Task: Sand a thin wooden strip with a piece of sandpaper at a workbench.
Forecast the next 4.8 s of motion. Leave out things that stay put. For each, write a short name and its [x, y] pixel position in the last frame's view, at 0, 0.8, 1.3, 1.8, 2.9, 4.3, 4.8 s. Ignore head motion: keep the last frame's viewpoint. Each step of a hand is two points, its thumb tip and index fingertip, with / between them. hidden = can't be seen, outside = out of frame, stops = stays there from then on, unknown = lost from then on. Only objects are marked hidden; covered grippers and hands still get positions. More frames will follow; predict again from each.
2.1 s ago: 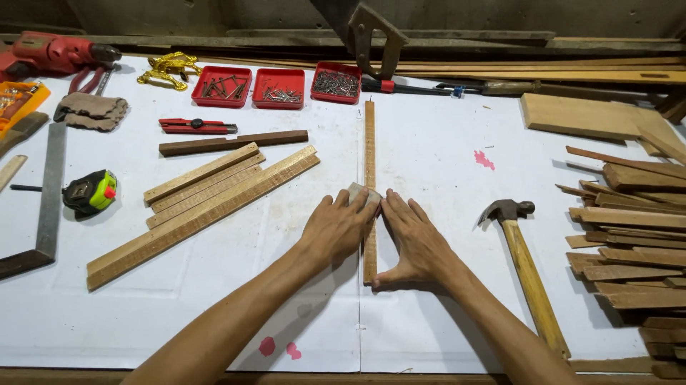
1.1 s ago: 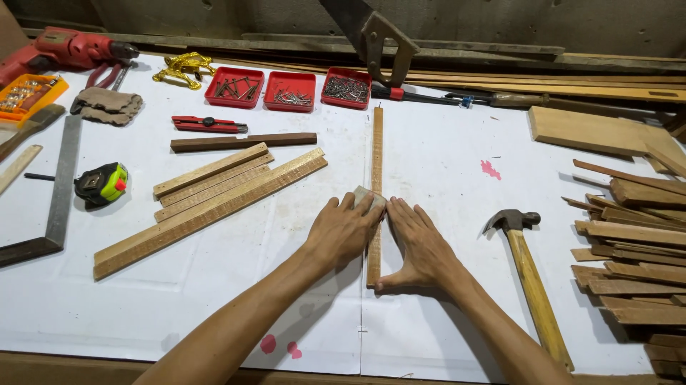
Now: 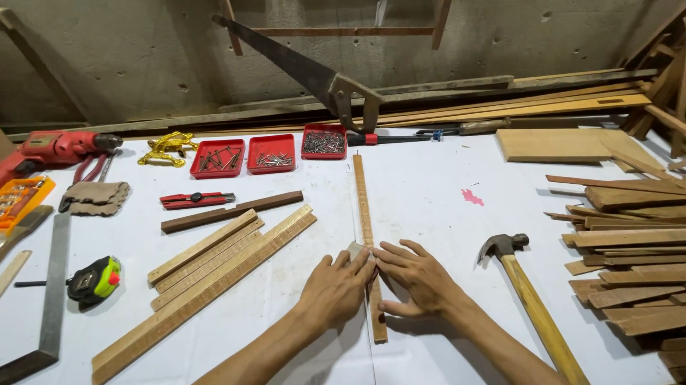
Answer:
folded piece of sandpaper: [360, 256] [355, 250] [354, 220] [356, 233] [357, 231] [358, 257] [356, 202]
left hand: [361, 282]/[370, 258] [357, 278]/[364, 252] [356, 244]/[361, 223] [358, 257]/[363, 234] [358, 260]/[364, 234] [358, 288]/[364, 264] [359, 225]/[363, 205]
right hand: [380, 306]/[379, 261] [369, 297]/[373, 249] [361, 290]/[373, 222] [367, 292]/[380, 221] [365, 290]/[383, 220] [366, 291]/[376, 227] [364, 285]/[383, 214]

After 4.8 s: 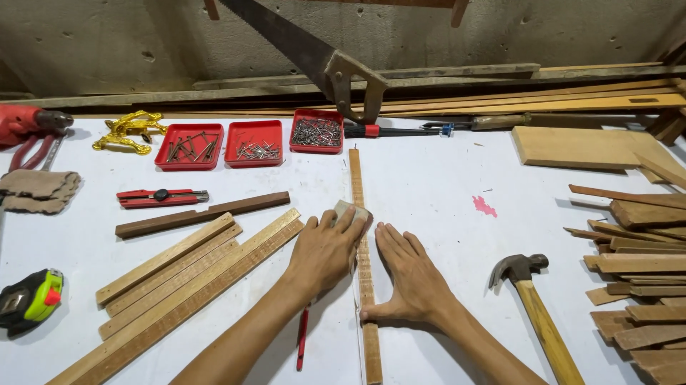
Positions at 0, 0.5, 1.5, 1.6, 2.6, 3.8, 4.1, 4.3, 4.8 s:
folded piece of sandpaper: [353, 215] [354, 240] [356, 208] [356, 208] [355, 221] [358, 245] [356, 202] [355, 206] [359, 287]
left hand: [356, 243]/[361, 218] [355, 273]/[362, 243] [360, 232]/[362, 214] [360, 231]/[364, 211] [358, 246]/[361, 224] [355, 272]/[362, 249] [360, 225]/[362, 205] [358, 230]/[364, 211] [367, 321]/[367, 288]
right hand: [358, 321]/[385, 231] [361, 324]/[389, 234] [361, 324]/[387, 236] [362, 325]/[388, 236] [360, 321]/[387, 232] [363, 324]/[384, 238] [362, 321]/[386, 232] [362, 322]/[387, 233] [364, 326]/[381, 254]

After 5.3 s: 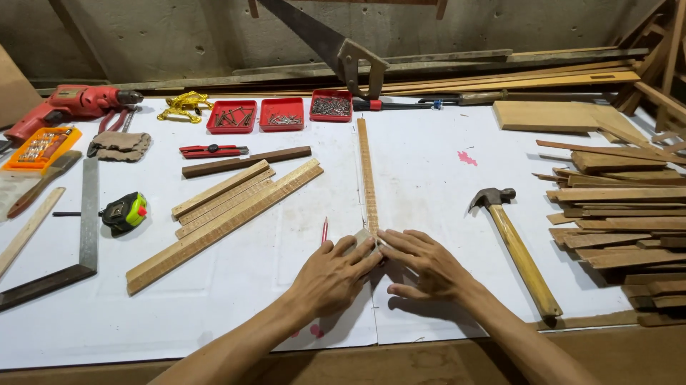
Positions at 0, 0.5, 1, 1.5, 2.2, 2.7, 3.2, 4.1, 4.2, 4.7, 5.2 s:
folded piece of sandpaper: [367, 242] [365, 238] [367, 197] [364, 158] [363, 152] [361, 188] [365, 237] [360, 169] [359, 160] [359, 134] [361, 150]
thin light wooden strip: [370, 198] [370, 192] [369, 186] [371, 191] [370, 190] [366, 195] [369, 194] [368, 193] [368, 190] [369, 183] [369, 193]
left hand: [367, 278]/[380, 251] [366, 274]/[379, 249] [364, 225]/[374, 205] [358, 180]/[373, 164] [355, 174]/[373, 157] [361, 211]/[371, 191] [367, 268]/[373, 245] [359, 191]/[366, 176] [358, 181]/[365, 168] [359, 150]/[365, 141] [358, 169]/[366, 153]
right hand: [386, 291]/[381, 246] [377, 284]/[383, 248] [371, 247]/[382, 206] [376, 187]/[379, 167] [381, 179]/[381, 166] [375, 227]/[379, 190] [379, 287]/[384, 243] [365, 209]/[377, 176] [364, 199]/[376, 168] [376, 195]/[376, 143] [370, 196]/[383, 154]

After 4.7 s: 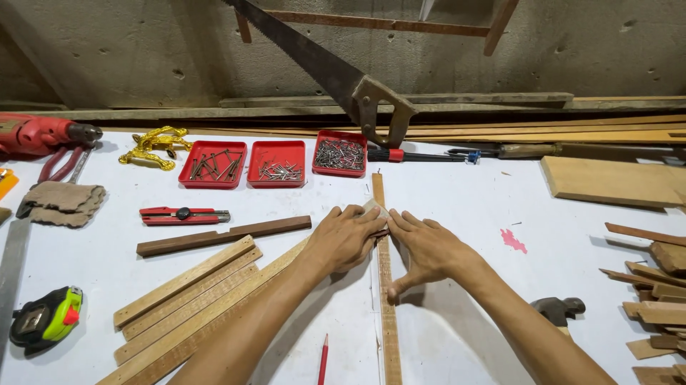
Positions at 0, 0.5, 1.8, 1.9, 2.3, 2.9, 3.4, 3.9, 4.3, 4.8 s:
folded piece of sandpaper: [375, 214] [378, 242] [377, 275] [377, 274] [378, 224] [380, 267] [373, 280] [372, 368] [373, 332] [381, 352]
thin light wooden strip: [386, 280] [386, 294] [386, 295] [386, 296] [385, 286] [386, 295] [387, 305] [394, 315] [392, 306] [396, 311]
left hand: [375, 238]/[382, 221] [373, 271]/[384, 245] [374, 308]/[381, 279] [372, 309]/[379, 277] [376, 252]/[383, 227] [382, 298]/[384, 271] [372, 308]/[375, 274] outside/[389, 359] [388, 371]/[392, 331] outside/[397, 350]
right hand: [395, 306]/[395, 219] [387, 305]/[405, 237] [389, 307]/[404, 234] [388, 308]/[404, 235] [389, 307]/[404, 233] [389, 301]/[406, 237] [403, 316]/[415, 282] outside/[399, 367] outside/[403, 338] outside/[414, 323]

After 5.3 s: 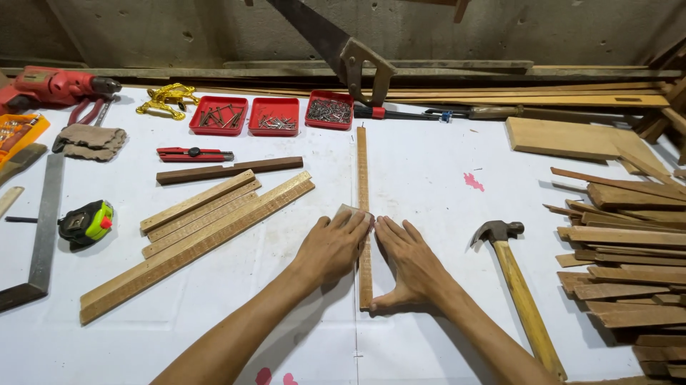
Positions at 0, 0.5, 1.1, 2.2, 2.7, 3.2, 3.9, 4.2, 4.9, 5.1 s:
folded piece of sandpaper: [355, 218] [354, 283] [348, 212] [355, 193] [365, 240] [443, 288] [429, 268] stops
left hand: [362, 241]/[365, 218] [349, 293]/[365, 265] [361, 236]/[364, 215] [362, 220]/[366, 196] [375, 265]/[376, 225] [412, 289]/[415, 267] [374, 211]/[358, 208] [363, 212]/[352, 212] [362, 254]/[353, 210] [365, 257]/[354, 214]
right hand: [369, 312]/[383, 223] [372, 314]/[377, 231] [365, 314]/[379, 219] [370, 315]/[384, 218] [378, 285]/[389, 217] [430, 299]/[439, 251] [374, 237]/[378, 202] [370, 236]/[371, 203] [366, 299]/[368, 232] [367, 303]/[368, 232]

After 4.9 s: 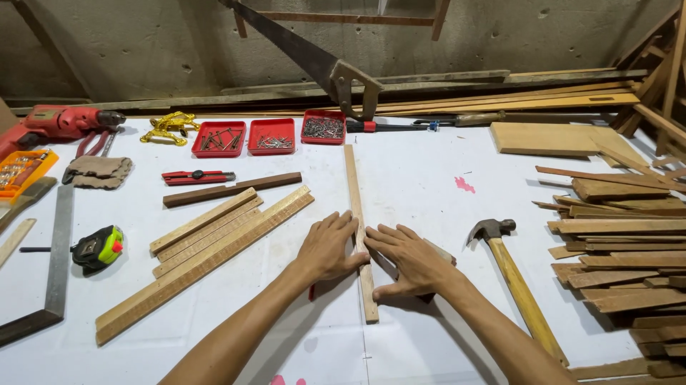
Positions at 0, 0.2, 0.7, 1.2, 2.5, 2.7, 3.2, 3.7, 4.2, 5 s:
folded piece of sandpaper: [435, 265] [435, 265] [435, 265] [427, 281] [372, 282] [362, 273] [351, 204] [350, 178] [356, 239] [358, 242]
left hand: [366, 260]/[354, 220] [369, 263]/[356, 223] [365, 251]/[356, 214] [398, 260]/[395, 229] [358, 262]/[370, 250] [352, 266]/[363, 256] [343, 226]/[359, 223] [344, 205]/[361, 194] [351, 246]/[366, 234] [358, 252]/[367, 231]
right hand: [372, 303]/[370, 239] [374, 306]/[370, 239] [365, 288]/[369, 230] [408, 305]/[418, 235] [382, 280]/[378, 271] [375, 282]/[373, 276] [372, 240]/[369, 233] [367, 216]/[367, 208] [378, 246]/[375, 241] [371, 257]/[373, 249]

